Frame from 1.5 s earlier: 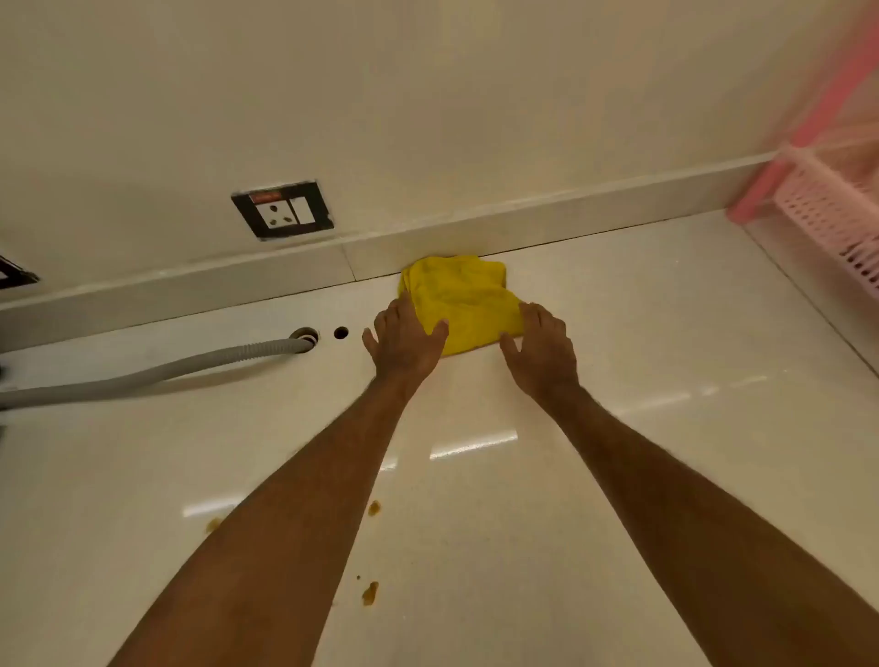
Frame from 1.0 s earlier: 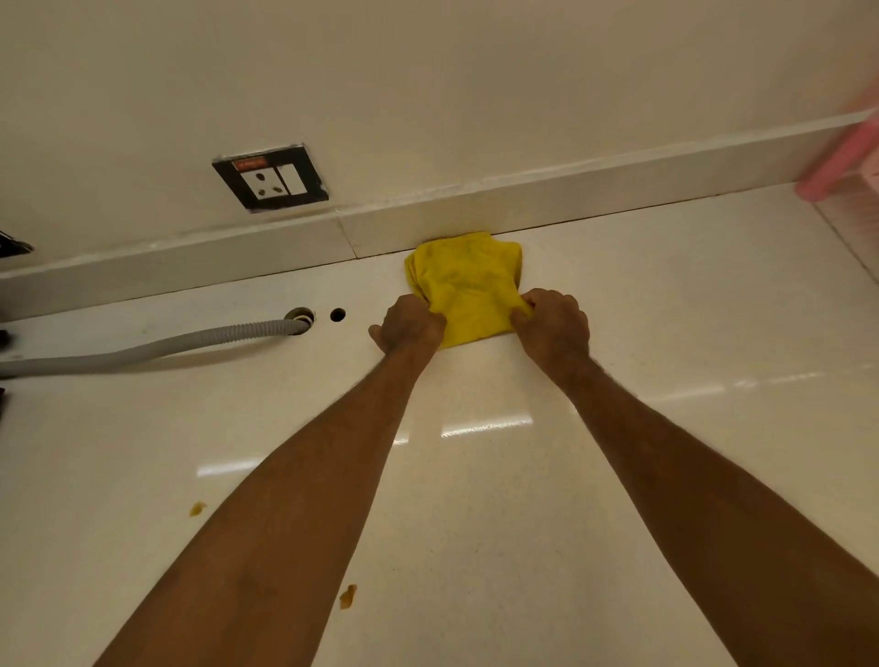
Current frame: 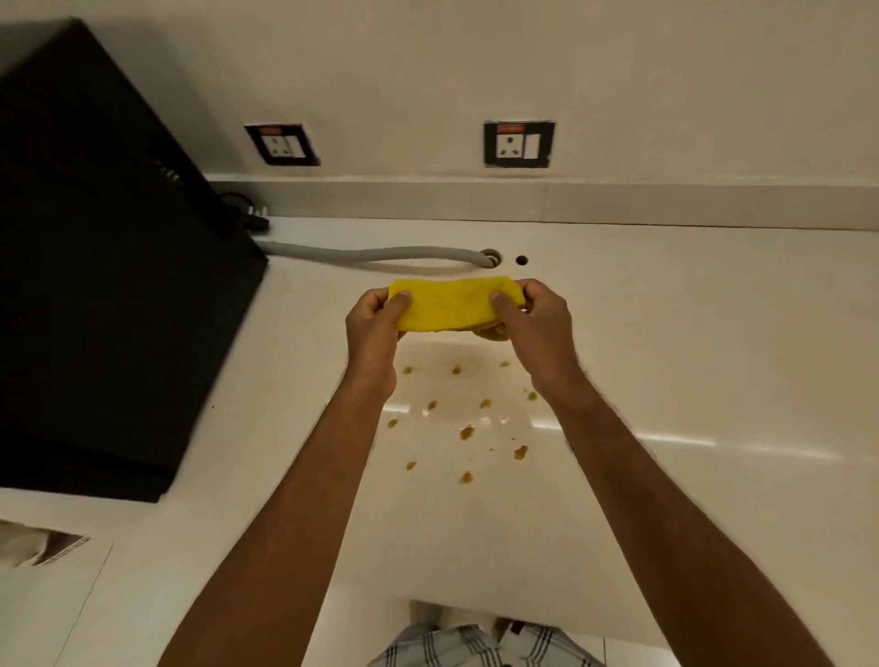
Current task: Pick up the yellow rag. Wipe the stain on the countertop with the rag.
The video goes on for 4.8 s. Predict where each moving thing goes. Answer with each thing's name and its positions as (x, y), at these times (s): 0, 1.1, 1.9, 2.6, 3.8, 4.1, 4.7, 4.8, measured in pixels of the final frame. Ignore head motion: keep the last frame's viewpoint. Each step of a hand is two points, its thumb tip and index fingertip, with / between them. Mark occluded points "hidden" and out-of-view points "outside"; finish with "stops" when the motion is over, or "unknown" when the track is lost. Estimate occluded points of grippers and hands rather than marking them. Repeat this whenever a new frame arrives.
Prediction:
yellow rag: (455, 304) (378, 470) (424, 373) (401, 490) (563, 421) (466, 375) (588, 446) (595, 410)
left hand: (394, 301)/(395, 295) (322, 468)/(311, 450) (318, 454)/(306, 425) (316, 455)/(304, 426) (355, 420)/(342, 395) stops
right hand: (491, 295)/(492, 292) (357, 467)/(390, 432) (386, 381)/(403, 350) (360, 510)/(372, 464) (518, 414)/(540, 388) (424, 379)/(443, 351) (544, 443)/(568, 416) (547, 396)/(573, 374)

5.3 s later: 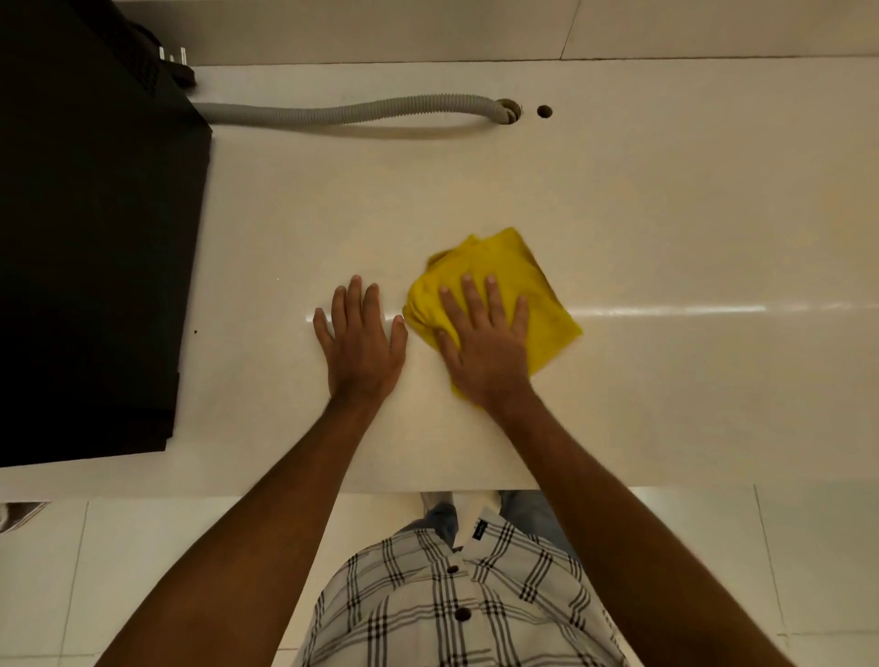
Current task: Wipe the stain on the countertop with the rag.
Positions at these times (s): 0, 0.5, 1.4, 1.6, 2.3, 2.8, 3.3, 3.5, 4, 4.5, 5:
yellow rag: (492, 308) (681, 297) (503, 402) (445, 388) (588, 239) (459, 356) (700, 344) (669, 273) (457, 255) (504, 367) (558, 358)
left hand: (393, 319)/(366, 293) (394, 320)/(367, 292) (387, 317)/(368, 292) (368, 318)/(349, 292) (360, 327)/(337, 301) (361, 329)/(338, 304) (363, 330)/(340, 302) (364, 329)/(340, 302) (361, 328)/(338, 303) (358, 331)/(340, 305) (478, 322)/(467, 294)
right hand: (443, 332)/(453, 290) (625, 289)/(646, 261) (451, 434)/(463, 384) (392, 428)/(394, 378) (550, 251)/(565, 220) (406, 386)/(416, 337) (640, 328)/(667, 299) (610, 261)/(642, 235) (411, 281)/(419, 241) (471, 411)/(456, 368) (615, 349)/(637, 323)

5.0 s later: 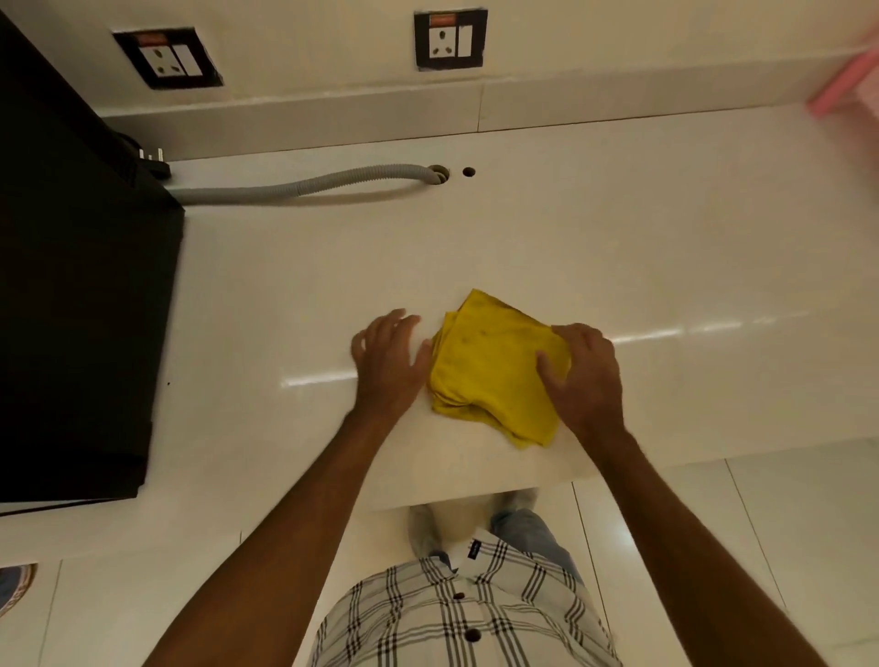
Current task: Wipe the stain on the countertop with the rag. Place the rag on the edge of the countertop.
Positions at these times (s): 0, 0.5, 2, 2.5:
yellow rag: (497, 369) (510, 372) (584, 155) (578, 154)
left hand: (423, 345)/(413, 323) (480, 341)/(469, 329) (563, 154)/(551, 131) (570, 166)/(555, 145)
right hand: (542, 353)/(559, 330) (538, 364)/(554, 353) (611, 151)/(615, 130) (592, 156)/(603, 140)

